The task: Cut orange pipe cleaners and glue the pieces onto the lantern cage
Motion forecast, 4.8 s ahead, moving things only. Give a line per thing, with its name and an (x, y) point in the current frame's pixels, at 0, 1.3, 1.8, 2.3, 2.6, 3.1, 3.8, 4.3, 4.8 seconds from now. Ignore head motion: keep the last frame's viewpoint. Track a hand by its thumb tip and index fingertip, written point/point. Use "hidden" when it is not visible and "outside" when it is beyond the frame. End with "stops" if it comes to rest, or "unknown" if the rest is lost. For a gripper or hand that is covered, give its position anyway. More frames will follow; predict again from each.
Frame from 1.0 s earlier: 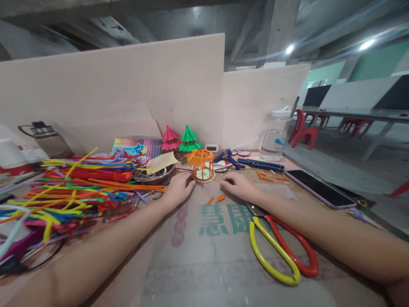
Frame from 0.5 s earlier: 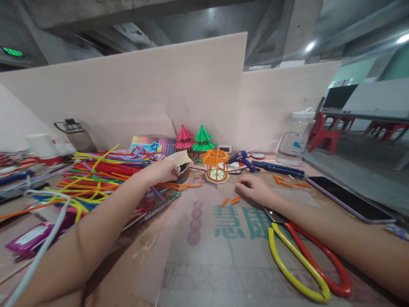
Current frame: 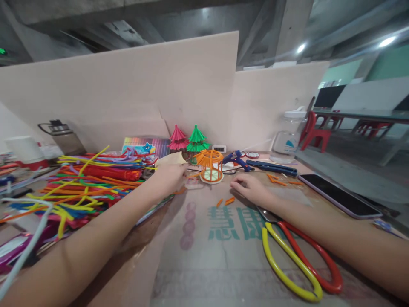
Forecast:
long orange pipe cleaner: (190, 171) (231, 186) (234, 193) (235, 192) (234, 190) (234, 190) (233, 189) (234, 192) (239, 175)
left hand: (184, 178)/(184, 181) (215, 194)/(217, 195) (216, 196)/(218, 196) (215, 195)/(216, 197) (216, 195)/(218, 196) (216, 196)/(216, 197) (215, 196)/(216, 198) (213, 197)/(215, 199) (211, 193)/(216, 191)
right hand: (231, 183)/(233, 188) (249, 181)/(246, 186) (252, 191)/(249, 194) (252, 202)/(247, 197) (251, 194)/(252, 196) (252, 192)/(255, 193) (250, 188)/(251, 188) (253, 191)/(253, 193) (264, 163)/(265, 164)

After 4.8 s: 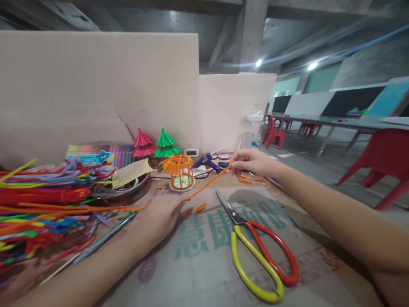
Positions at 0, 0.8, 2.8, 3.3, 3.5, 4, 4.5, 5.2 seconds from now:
long orange pipe cleaner: (208, 182) (215, 186) (156, 146) (240, 148) (216, 148) (206, 146) (210, 145) (189, 162)
short orange pipe cleaner piece: (188, 212) (188, 212) (193, 208) (201, 209) (201, 214) hidden hidden hidden
left hand: (181, 205)/(187, 202) (179, 203)/(185, 205) (190, 208)/(189, 212) (201, 210)/(204, 210) (202, 210)/(203, 215) (204, 214)/(205, 215) (205, 216)/(207, 214) (202, 210)/(201, 212)
right hand: (230, 168)/(232, 169) (254, 132)/(255, 141) (201, 214)/(199, 216) (201, 201)/(203, 203) (199, 203)/(201, 207) (198, 207)/(200, 206) (198, 206)/(200, 206) (204, 215)/(201, 198)

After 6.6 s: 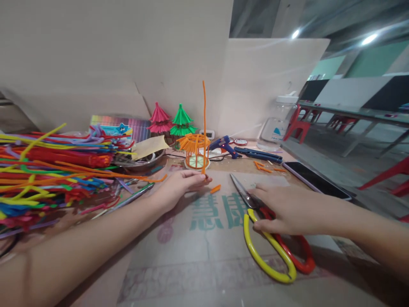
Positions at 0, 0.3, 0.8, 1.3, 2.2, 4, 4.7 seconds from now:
long orange pipe cleaner: (205, 128) (199, 142) (200, 132) (205, 123) (216, 117) (209, 129) (207, 130)
scissors with red and yellow handles: (268, 229) (267, 209) (267, 184) (270, 196) (270, 196) (262, 184) (271, 185)
right hand: (257, 224)/(249, 202) (258, 206)/(250, 193) (260, 183)/(254, 181) (226, 168)/(225, 171) (205, 173)/(210, 174) (261, 187)/(251, 177) (258, 194)/(250, 182)

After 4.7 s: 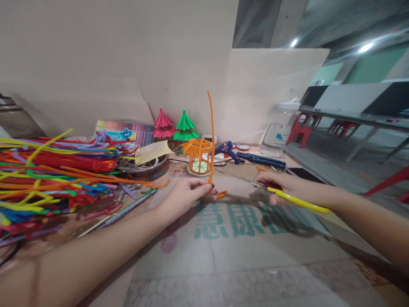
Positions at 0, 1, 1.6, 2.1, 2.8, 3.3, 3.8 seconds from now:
long orange pipe cleaner: (213, 136) (220, 120) (220, 118) (227, 150) (233, 155) stops
scissors with red and yellow handles: (279, 192) (273, 201) (273, 201) (274, 202) (269, 194) (267, 201) (266, 203)
left hand: (215, 186)/(217, 192) (217, 190)/(219, 193) (217, 190)/(218, 194) (216, 191)/(218, 196) (205, 181)/(205, 175) (209, 183)/(208, 184) (210, 185)/(210, 188)
right hand: (265, 201)/(256, 188) (254, 210)/(250, 201) (254, 210)/(250, 201) (254, 212)/(251, 208) (255, 199)/(253, 188) (255, 196)/(250, 191) (224, 169)/(232, 173)

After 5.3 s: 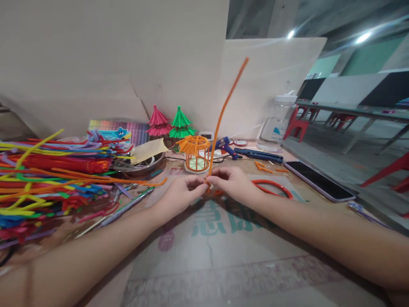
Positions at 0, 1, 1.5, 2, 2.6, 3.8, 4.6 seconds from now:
long orange pipe cleaner: (222, 113) (200, 128) (202, 130) (204, 130) (204, 128) (223, 129) (219, 119)
right hand: (206, 179)/(206, 181) (214, 169)/(214, 164) (219, 155)/(227, 172) (215, 170)/(217, 162) (287, 255)/(254, 254) (208, 183)/(213, 184) (209, 182)/(213, 182)

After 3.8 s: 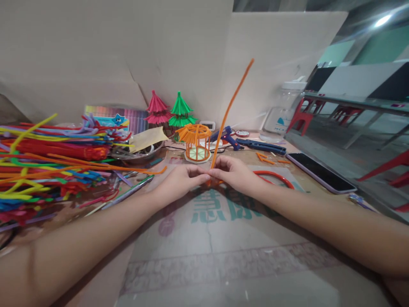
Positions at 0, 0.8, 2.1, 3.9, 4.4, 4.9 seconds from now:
long orange pipe cleaner: (226, 113) (222, 101) (202, 116) (195, 121) (200, 116) (205, 117)
scissors with red and yellow handles: (267, 179) (267, 179) (267, 179) (261, 186) (270, 172) (275, 180)
right hand: (207, 172)/(213, 173) (208, 171)/(213, 171) (206, 185)/(212, 175) (263, 186)/(252, 177) (257, 177)/(253, 169) (257, 188)/(250, 177)

